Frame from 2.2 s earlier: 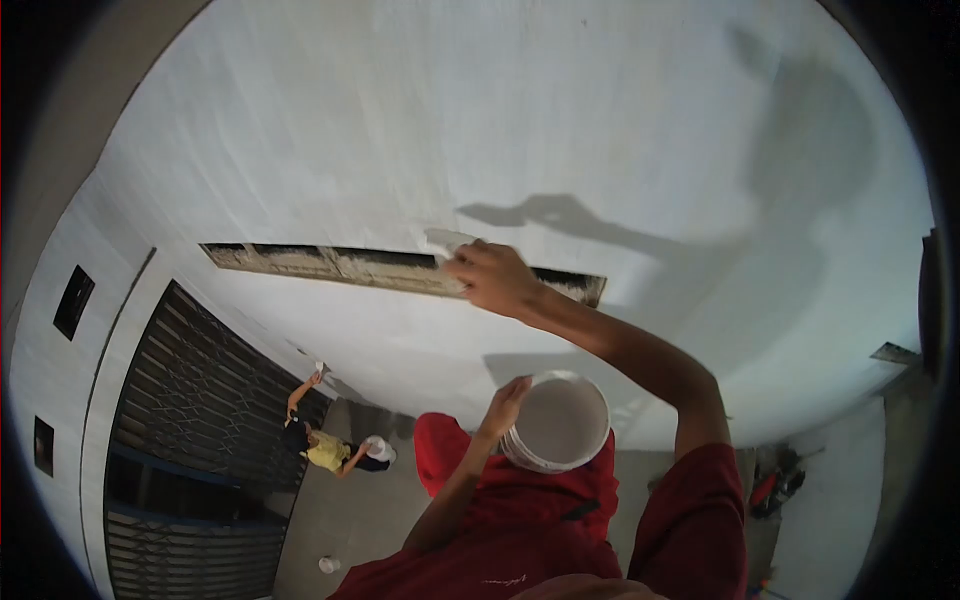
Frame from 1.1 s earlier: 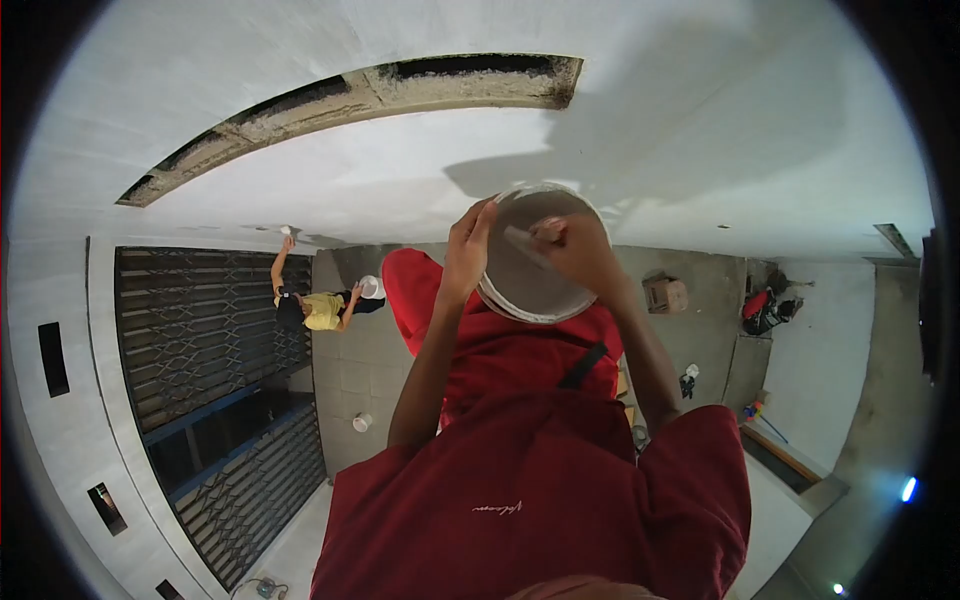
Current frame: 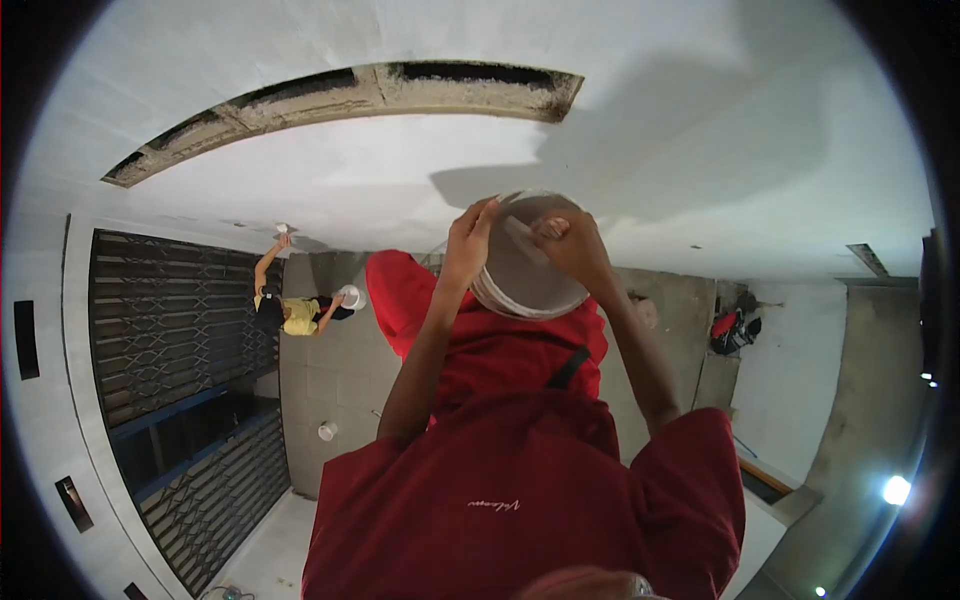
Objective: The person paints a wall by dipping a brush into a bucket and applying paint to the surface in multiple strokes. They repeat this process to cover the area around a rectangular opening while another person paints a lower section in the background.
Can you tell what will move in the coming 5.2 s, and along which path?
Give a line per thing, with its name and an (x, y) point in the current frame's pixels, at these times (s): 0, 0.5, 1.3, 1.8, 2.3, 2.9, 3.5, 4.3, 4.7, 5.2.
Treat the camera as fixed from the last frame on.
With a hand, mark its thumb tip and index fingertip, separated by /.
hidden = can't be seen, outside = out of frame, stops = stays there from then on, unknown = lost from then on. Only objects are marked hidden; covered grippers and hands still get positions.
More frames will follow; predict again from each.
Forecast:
wide paint brush: (535, 237) (559, 231) (614, 128) hidden hidden hidden hidden hidden (255, 2) (274, 20)
right hand: (538, 235)/(542, 229) (576, 229)/(577, 222) (662, 156)/(647, 140) unknown

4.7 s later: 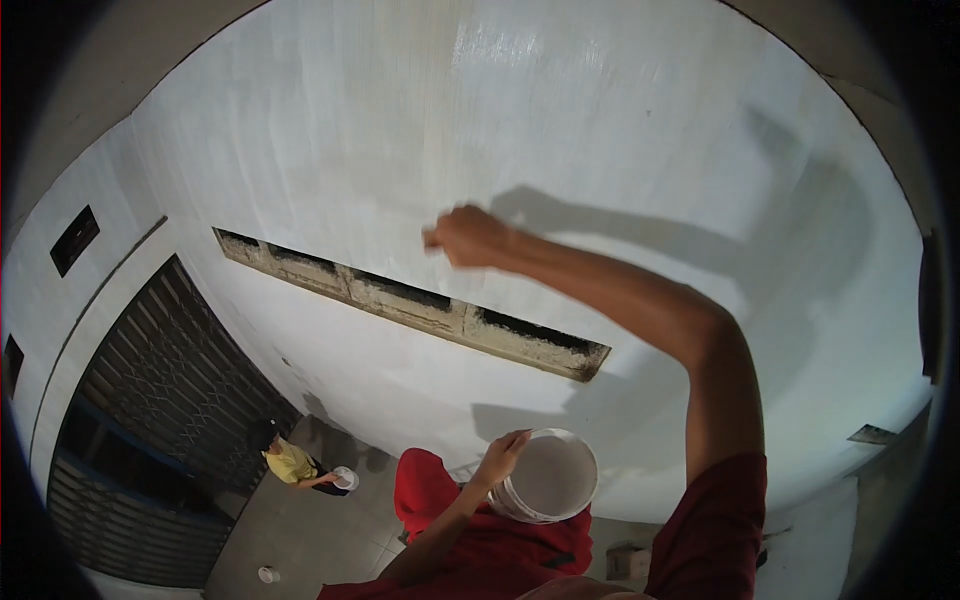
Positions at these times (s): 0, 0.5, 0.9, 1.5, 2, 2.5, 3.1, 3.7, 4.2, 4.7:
wide paint brush: (437, 237) (441, 256) (444, 270) (450, 220) (456, 176) (469, 97) (440, 123) (482, 120) (476, 178) (416, 93)
right hand: (441, 242)/(441, 246) (465, 4)/outside (458, 277)/(451, 276) outside (457, 180)/(454, 179) (455, 129)/(457, 113) (463, 138)/(435, 136) (467, 165)/(462, 153) (467, 172)/(478, 170) (417, 115)/(425, 107)

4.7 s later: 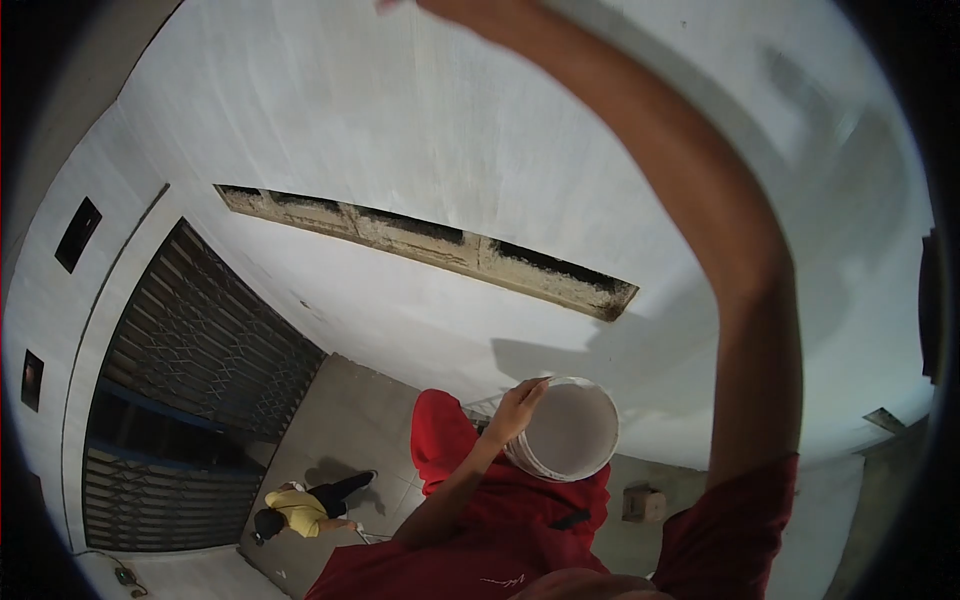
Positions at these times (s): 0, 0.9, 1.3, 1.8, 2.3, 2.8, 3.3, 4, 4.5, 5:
wide paint brush: (390, 4) (611, 355) (639, 405) (592, 427) (558, 420) (597, 424) (617, 426) (578, 417) (601, 419) (619, 407)
right hand: (393, 29)/(403, 19) (637, 378)/(643, 372) (670, 426)/(672, 421) (609, 428)/(615, 424) (563, 422)/(564, 417) (626, 422)/(625, 418) (653, 430)/(645, 422) (587, 419)/(588, 415) (640, 418)/(633, 412) (655, 398)/(641, 391)

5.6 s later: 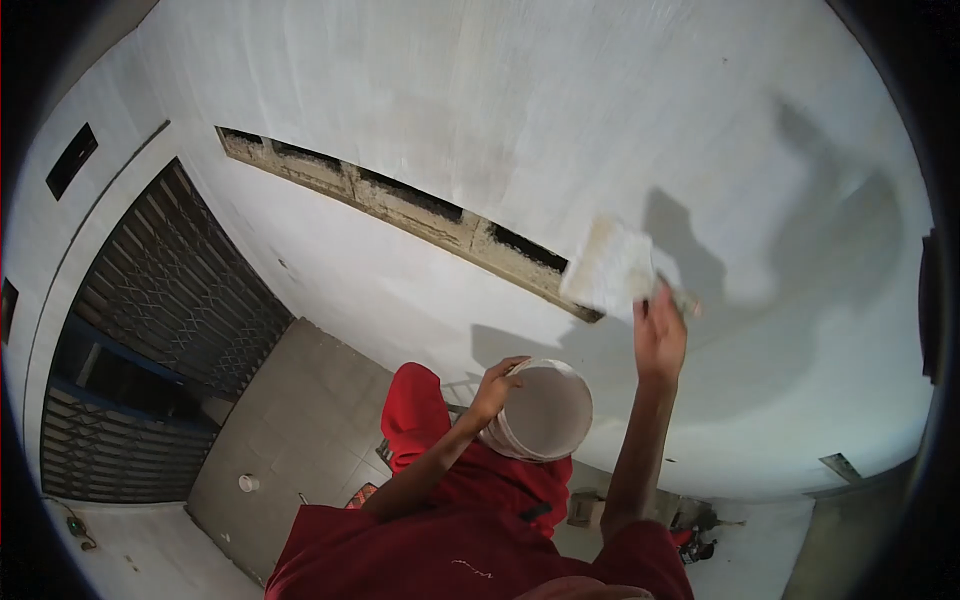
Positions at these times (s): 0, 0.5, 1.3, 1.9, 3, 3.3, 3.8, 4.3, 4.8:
wide paint brush: (622, 276) (536, 50) (461, 144) hidden (516, 10) (455, 188) (466, 178) (478, 167) hidden
right hand: (666, 293)/(660, 277) (538, 37)/(551, 35) (467, 150)/(474, 146) outside (469, 53)/(471, 50) (458, 182)/(457, 184) unknown

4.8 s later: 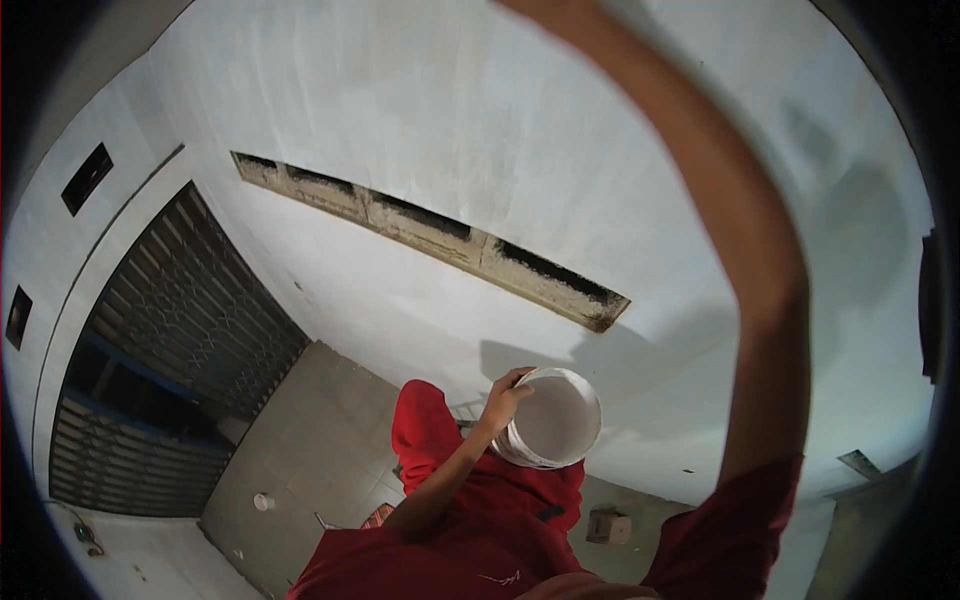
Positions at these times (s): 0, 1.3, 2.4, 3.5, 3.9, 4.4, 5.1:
wide paint brush: hidden hidden hidden (573, 417) (550, 414) (544, 416) (584, 421)

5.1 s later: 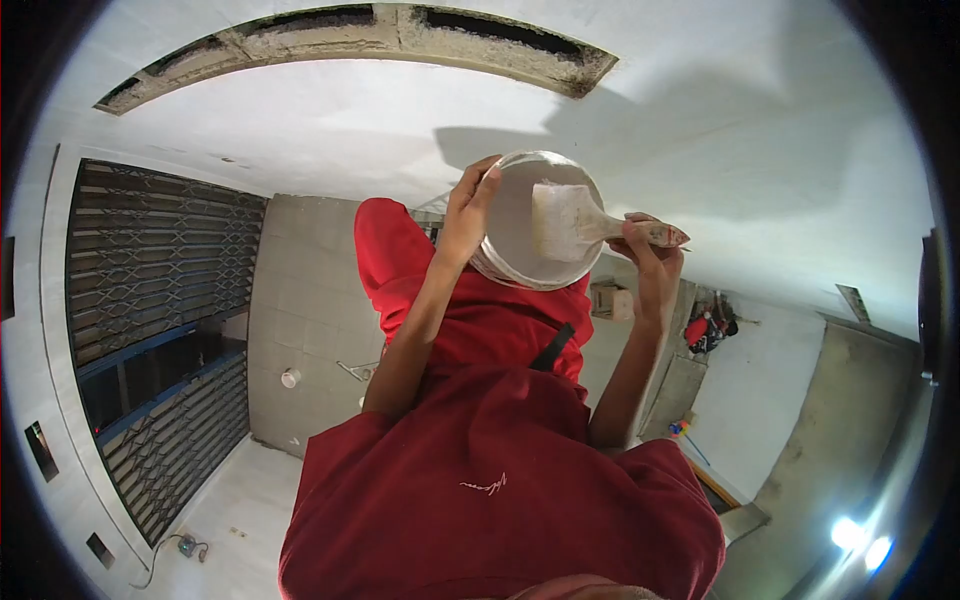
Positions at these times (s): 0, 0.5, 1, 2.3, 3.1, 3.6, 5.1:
wide paint brush: (585, 225) (623, 218) (581, 10) hidden outside outside outside
right hand: (630, 223)/(629, 215) (652, 231)/(633, 217) (668, 33)/(671, 8) unknown

